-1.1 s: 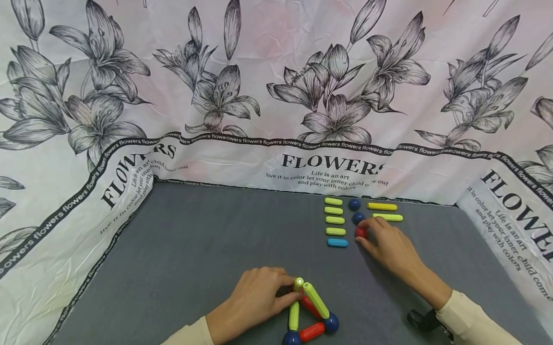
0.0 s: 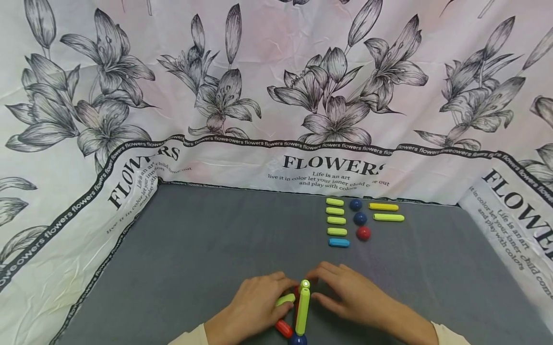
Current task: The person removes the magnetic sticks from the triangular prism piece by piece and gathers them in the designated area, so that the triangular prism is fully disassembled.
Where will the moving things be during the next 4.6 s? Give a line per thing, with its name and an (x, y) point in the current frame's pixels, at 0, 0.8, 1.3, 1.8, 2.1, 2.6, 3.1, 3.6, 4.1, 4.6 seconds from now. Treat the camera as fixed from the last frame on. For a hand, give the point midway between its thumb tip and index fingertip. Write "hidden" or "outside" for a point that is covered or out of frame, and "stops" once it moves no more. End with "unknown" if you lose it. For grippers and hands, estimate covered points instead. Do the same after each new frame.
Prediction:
short lime-green magnetic stick: (305, 285) (307, 284) (306, 285) (306, 285) (307, 283) (327, 261) (343, 256) (345, 254) (340, 254) (340, 254)
right hand: (312, 288) (304, 294) (303, 294) (304, 293) (305, 291) (323, 267) (346, 260) (352, 256) (347, 256) (346, 256)

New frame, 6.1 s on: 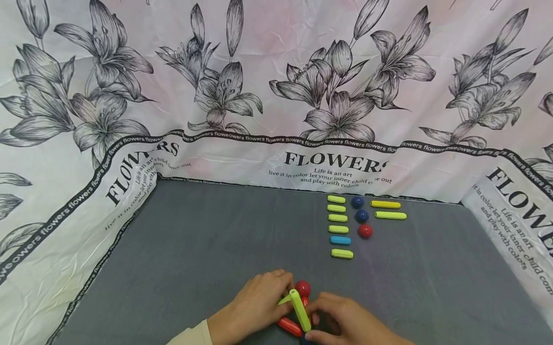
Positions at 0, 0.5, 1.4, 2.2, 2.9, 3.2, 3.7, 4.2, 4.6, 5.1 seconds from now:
long lime-green magnetic stick: (300, 310) (291, 326) (305, 333) (340, 289) (399, 237) (398, 230) (395, 227) stops
red magnetic ball: (302, 288) (302, 287) (301, 288) (302, 287) (304, 287) (304, 288) (306, 291) (306, 292) (310, 294) (311, 296)
dark blue magnetic ball: (310, 337) (312, 335) hidden (308, 336) (309, 337) (307, 337) (305, 339) (305, 338) (298, 339) (294, 339)
short red magnetic stick: (306, 304) (305, 305) (304, 308) (304, 311) (306, 310) (306, 311) (306, 315) stops
right hand: (310, 325) (301, 332) (307, 335) (343, 297) (408, 243) (410, 234) (407, 228) (405, 228) (406, 228) (400, 227)

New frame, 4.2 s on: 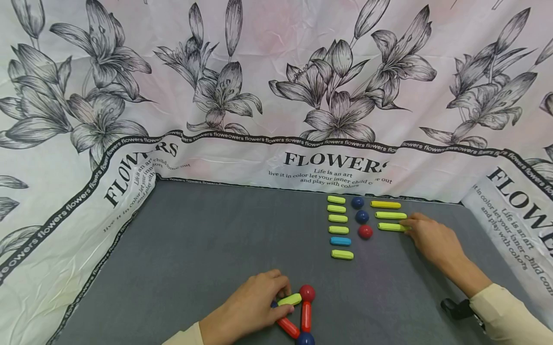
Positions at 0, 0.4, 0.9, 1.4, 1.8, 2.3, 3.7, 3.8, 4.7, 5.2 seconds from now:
red magnetic ball: (307, 293) (311, 295) (312, 297) (313, 297) (314, 300) (313, 301) (344, 272) (350, 265) (372, 248) (369, 247)
right hand: (405, 228) (406, 228) (400, 228) (336, 278) (315, 301) (312, 302) (342, 272) (350, 266) (372, 247) (372, 246)

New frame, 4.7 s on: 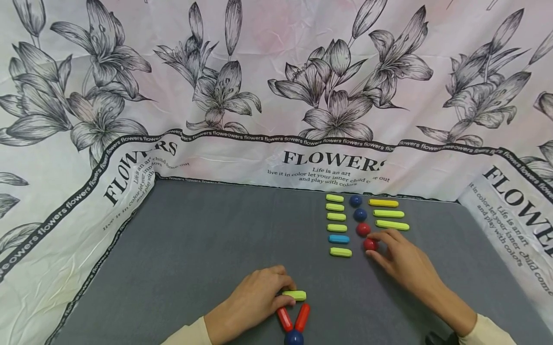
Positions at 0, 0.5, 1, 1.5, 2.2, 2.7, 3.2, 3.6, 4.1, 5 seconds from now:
short lime-green magnetic stick: (295, 295) (294, 294) (294, 294) (302, 297) (300, 298) (304, 297) (314, 295) (337, 278) (346, 266) (342, 267)
dark blue magnetic ball: (294, 338) (294, 338) (294, 338) (293, 340) (284, 340) (261, 335) hidden hidden hidden hidden
short red magnetic stick: (302, 317) (302, 316) (302, 316) (306, 321) (300, 326) (281, 334) (275, 330) stops
short red magnetic stick: (284, 319) (286, 320) (286, 320) (288, 321) (284, 313) (275, 304) stops
right hand: (370, 245) (370, 244) (362, 248) (310, 296) (305, 300) (307, 299) (320, 295) (342, 280) (352, 268) (347, 268)

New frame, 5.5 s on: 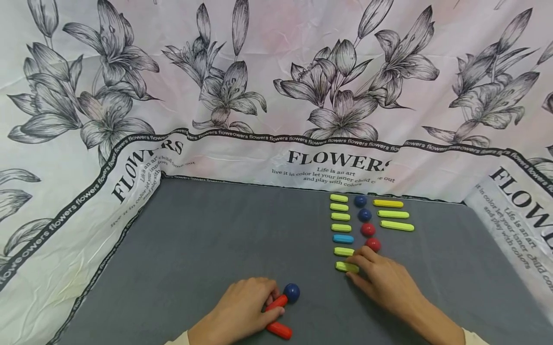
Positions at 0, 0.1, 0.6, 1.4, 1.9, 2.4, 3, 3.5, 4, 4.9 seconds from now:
dark blue magnetic ball: (291, 292) (292, 294) (303, 300) (307, 303) (309, 304) (328, 289) (365, 266) (379, 264) stops
short red magnetic stick: (279, 330) (279, 330) (281, 331) (284, 330) (284, 330) (285, 330) (285, 330) (287, 329) (288, 329) (294, 323)
short red magnetic stick: (276, 304) (276, 304) (285, 304) (289, 304) (289, 304) (290, 304) (290, 304) (293, 303) (292, 302) (293, 297)
left hand: (286, 306) (286, 307) (295, 306) (299, 308) (298, 308) (299, 308) (300, 308) (302, 306) (301, 306) (300, 300)
right hand: (350, 269) (347, 270) (314, 298) (302, 303) (301, 303) (321, 288) (362, 266) (380, 262) stops

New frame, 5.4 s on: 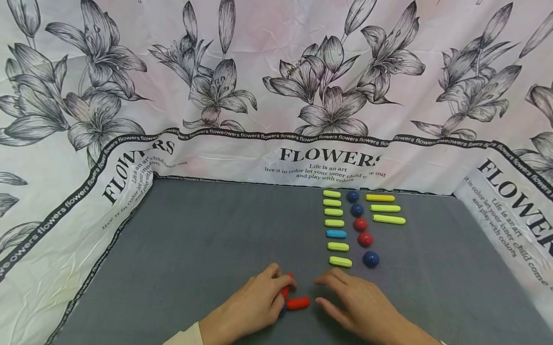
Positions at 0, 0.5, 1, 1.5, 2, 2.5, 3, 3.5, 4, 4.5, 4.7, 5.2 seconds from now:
dark blue magnetic ball: (283, 310) (287, 314) (296, 300) (297, 300) (297, 298) (301, 296) (303, 297) (303, 297) (304, 298) (305, 301) (305, 301) (317, 301)
short red magnetic stick: (298, 304) (301, 305) (314, 301) (316, 300) (339, 281) (345, 277) stops
short red magnetic stick: (287, 289) (283, 296) (278, 301) (279, 300) (279, 298) (282, 297) (285, 297) stops
left hand: (295, 292) (292, 296) (287, 301) (288, 301) (289, 301) (290, 300) (293, 299) stops
right hand: (320, 291) (300, 306) (307, 301) (309, 300) (333, 282) (346, 278) (342, 279) (340, 279) (313, 296) (301, 301) (300, 302) (310, 301)

